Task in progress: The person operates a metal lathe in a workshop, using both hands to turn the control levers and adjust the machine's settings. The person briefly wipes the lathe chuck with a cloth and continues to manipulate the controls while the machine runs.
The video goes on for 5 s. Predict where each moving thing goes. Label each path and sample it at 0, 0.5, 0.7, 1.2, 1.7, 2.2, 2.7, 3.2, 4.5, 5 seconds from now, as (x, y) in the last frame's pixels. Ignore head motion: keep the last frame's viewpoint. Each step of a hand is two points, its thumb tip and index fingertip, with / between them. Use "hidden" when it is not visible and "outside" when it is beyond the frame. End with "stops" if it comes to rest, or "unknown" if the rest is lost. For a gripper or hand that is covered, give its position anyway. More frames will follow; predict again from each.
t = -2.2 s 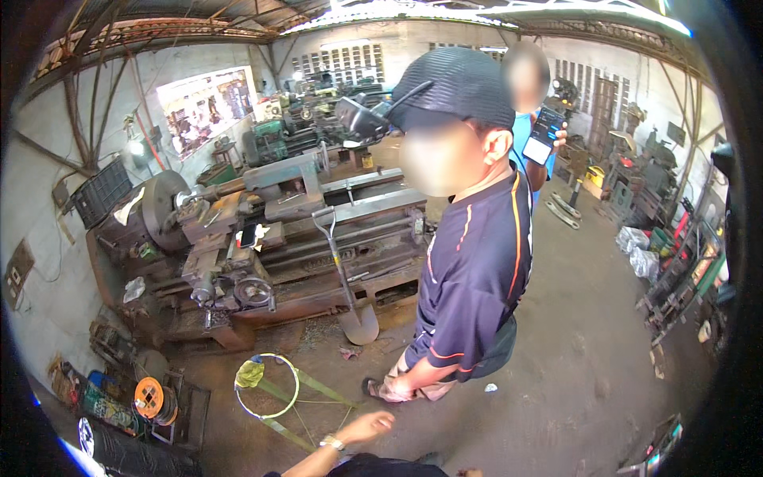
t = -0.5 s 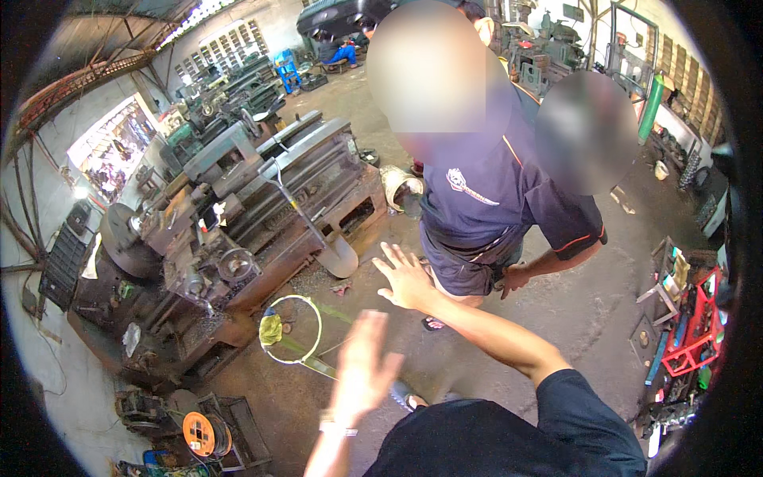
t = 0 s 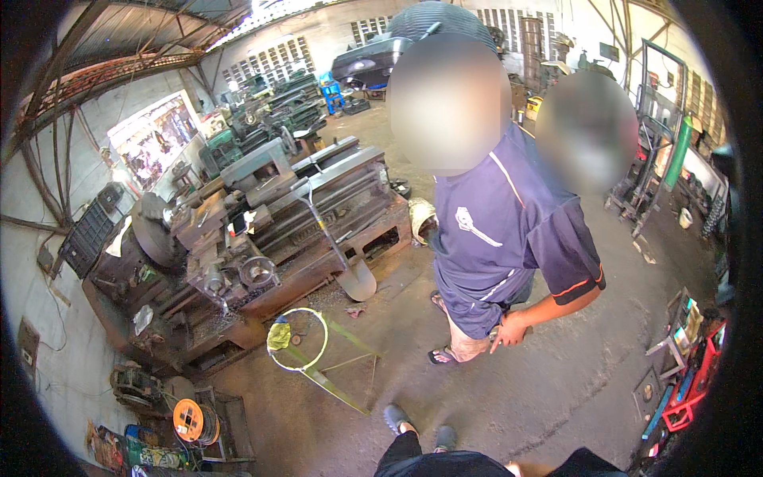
left hand: outside (192, 463)/(205, 449) outside/(195, 453) outside (238, 443)/(242, 440) (215, 410)/(219, 407) (186, 328)/(191, 326) (203, 307)/(208, 306) (225, 287)/(226, 292) (221, 282)/(221, 293)
right hand: (484, 447)/(489, 447) (474, 395)/(473, 395) (452, 379)/(450, 378) (405, 447)/(410, 450) (333, 393)/(335, 394) (278, 359)/(287, 356) (280, 363)/(302, 358) (288, 349)/(297, 355) stops

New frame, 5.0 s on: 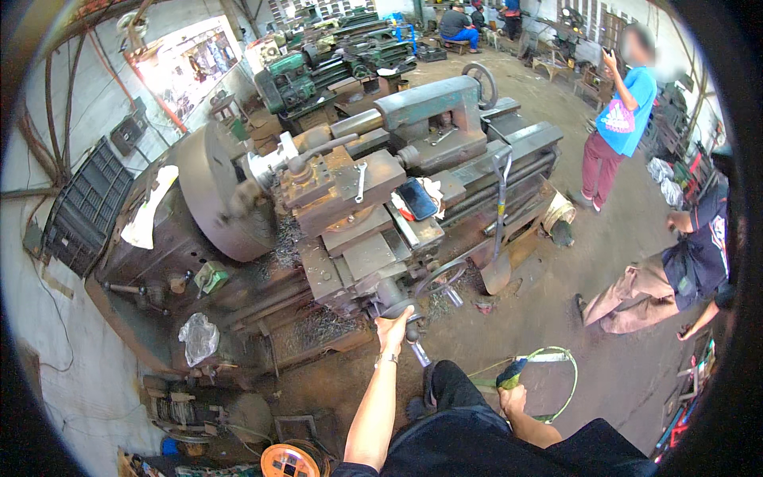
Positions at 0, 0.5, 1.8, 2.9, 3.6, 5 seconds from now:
left hand: (414, 308)/(390, 316) (417, 316)/(394, 321) (414, 326)/(392, 333) (407, 314)/(387, 329) (391, 330)/(374, 335) (409, 305)/(387, 323)
right hand: (501, 390)/(510, 391) (514, 383)/(522, 386) (445, 158)/(447, 160) unknown

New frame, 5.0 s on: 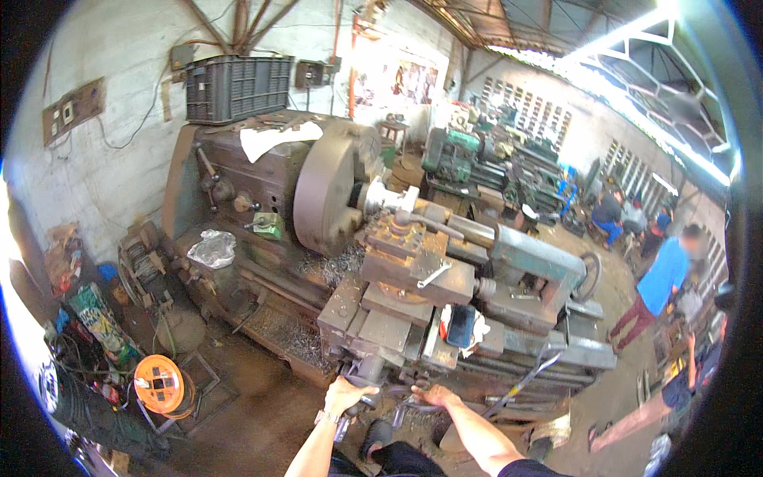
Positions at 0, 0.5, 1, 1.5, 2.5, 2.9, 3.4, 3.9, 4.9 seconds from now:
left hand: (376, 391)/(347, 387) (362, 393)/(339, 386) (344, 350)/(354, 335) (370, 393)/(330, 366) (365, 399)/(339, 372) (357, 397)/(336, 371) stops
right hand: (411, 389)/(426, 393) (407, 390)/(422, 398) (517, 364)/(491, 358) (407, 383)/(413, 394) (404, 396)/(409, 400) (404, 395)/(410, 404) (403, 394)/(408, 404) (400, 395)/(403, 400) (409, 396)/(408, 405)

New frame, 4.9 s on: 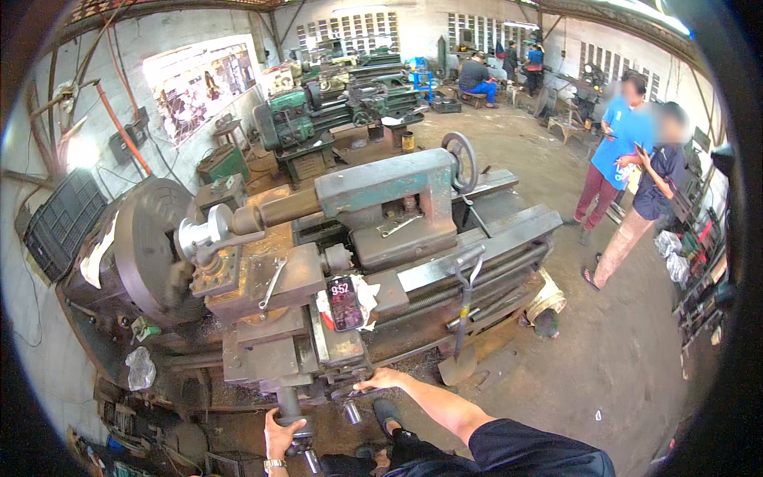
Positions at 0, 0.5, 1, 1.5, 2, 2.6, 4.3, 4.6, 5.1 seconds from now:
right hand: (356, 389)/(368, 393) (362, 387)/(369, 383) (364, 386)/(371, 383) (351, 389)/(370, 380) (345, 394)/(370, 374) (349, 393)/(373, 373) (359, 390)/(368, 381) (359, 391)/(376, 383) (359, 391)/(371, 377)

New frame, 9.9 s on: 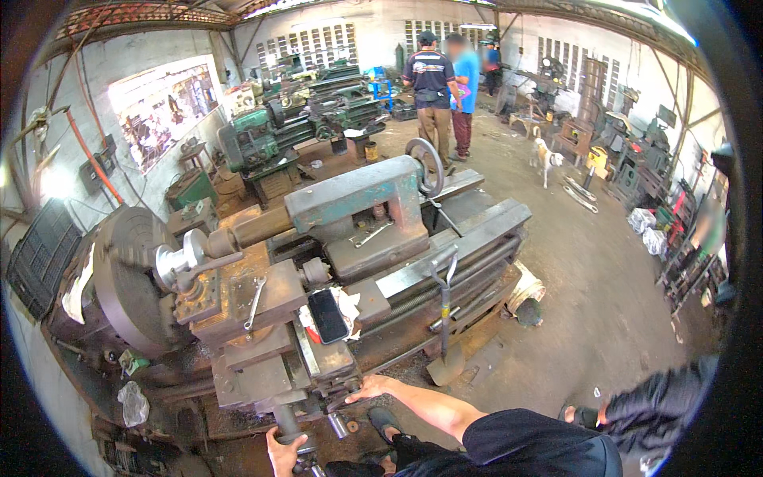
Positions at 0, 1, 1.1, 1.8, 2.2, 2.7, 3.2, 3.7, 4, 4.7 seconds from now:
right hand: (348, 403)/(365, 393) (360, 395)/(363, 386) (362, 388)/(367, 381) (324, 404)/(330, 389) (324, 406)/(330, 391) (332, 404)/(338, 390) (340, 396)/(347, 383) (351, 388)/(358, 377) (356, 386)/(362, 375) (362, 382)/(369, 373)

